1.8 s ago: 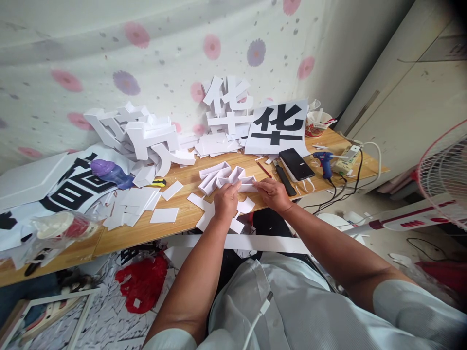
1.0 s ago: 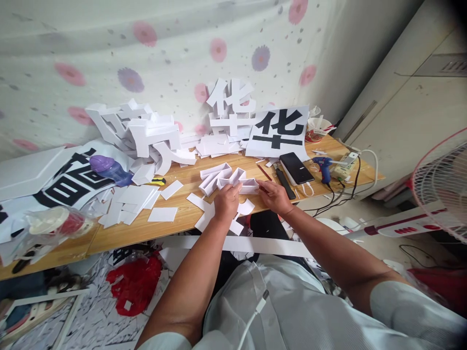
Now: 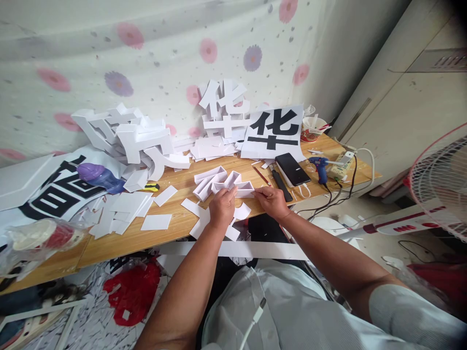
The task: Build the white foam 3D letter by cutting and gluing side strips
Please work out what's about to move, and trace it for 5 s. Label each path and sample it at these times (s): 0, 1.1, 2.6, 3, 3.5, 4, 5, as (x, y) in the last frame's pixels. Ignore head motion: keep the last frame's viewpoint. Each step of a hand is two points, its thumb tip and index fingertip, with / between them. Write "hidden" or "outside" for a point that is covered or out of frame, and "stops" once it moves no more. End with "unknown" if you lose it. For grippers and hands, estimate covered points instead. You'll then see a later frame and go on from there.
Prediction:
right hand: (254, 193)/(251, 193) (257, 194)/(252, 192) (257, 195)/(251, 192) (256, 195)/(251, 191) (259, 216)/(251, 209) (261, 214)/(255, 206) (261, 214)/(255, 203)

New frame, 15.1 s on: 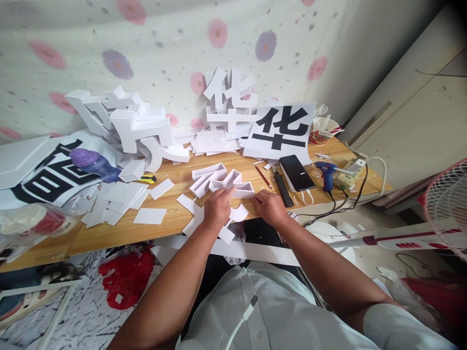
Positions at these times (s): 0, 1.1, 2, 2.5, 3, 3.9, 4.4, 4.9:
blue hot glue gun: (327, 171) (327, 171) (327, 171) (327, 171) (327, 171) (327, 171) (334, 169) (325, 188)
left hand: (224, 197)/(235, 187) (225, 197)/(236, 186) (225, 197)/(236, 187) (225, 198)/(236, 186) (224, 196)/(235, 186) (224, 197)/(235, 186) (226, 195)/(235, 187) (233, 193)/(237, 187)
right hand: (253, 198)/(254, 204) (251, 198)/(254, 203) (255, 196)/(247, 190) (261, 201)/(255, 197) (278, 208)/(271, 205) (332, 180)/(338, 177) (328, 175)/(335, 178) unknown

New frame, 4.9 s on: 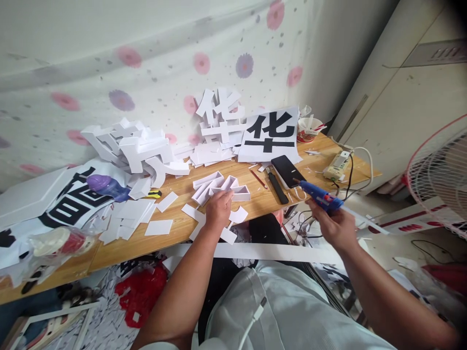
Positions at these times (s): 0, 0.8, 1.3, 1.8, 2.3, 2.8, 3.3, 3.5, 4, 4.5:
blue hot glue gun: (314, 182) (295, 229) (283, 250) (278, 252) stops
short white foam strip: (228, 235) (246, 211) (245, 218) (244, 219) (243, 221) (246, 223) stops
left hand: (231, 197)/(235, 192) (237, 211)/(246, 211) (236, 222)/(244, 223) (236, 224)/(245, 224) (234, 224)/(242, 221) (235, 227)/(245, 225) stops

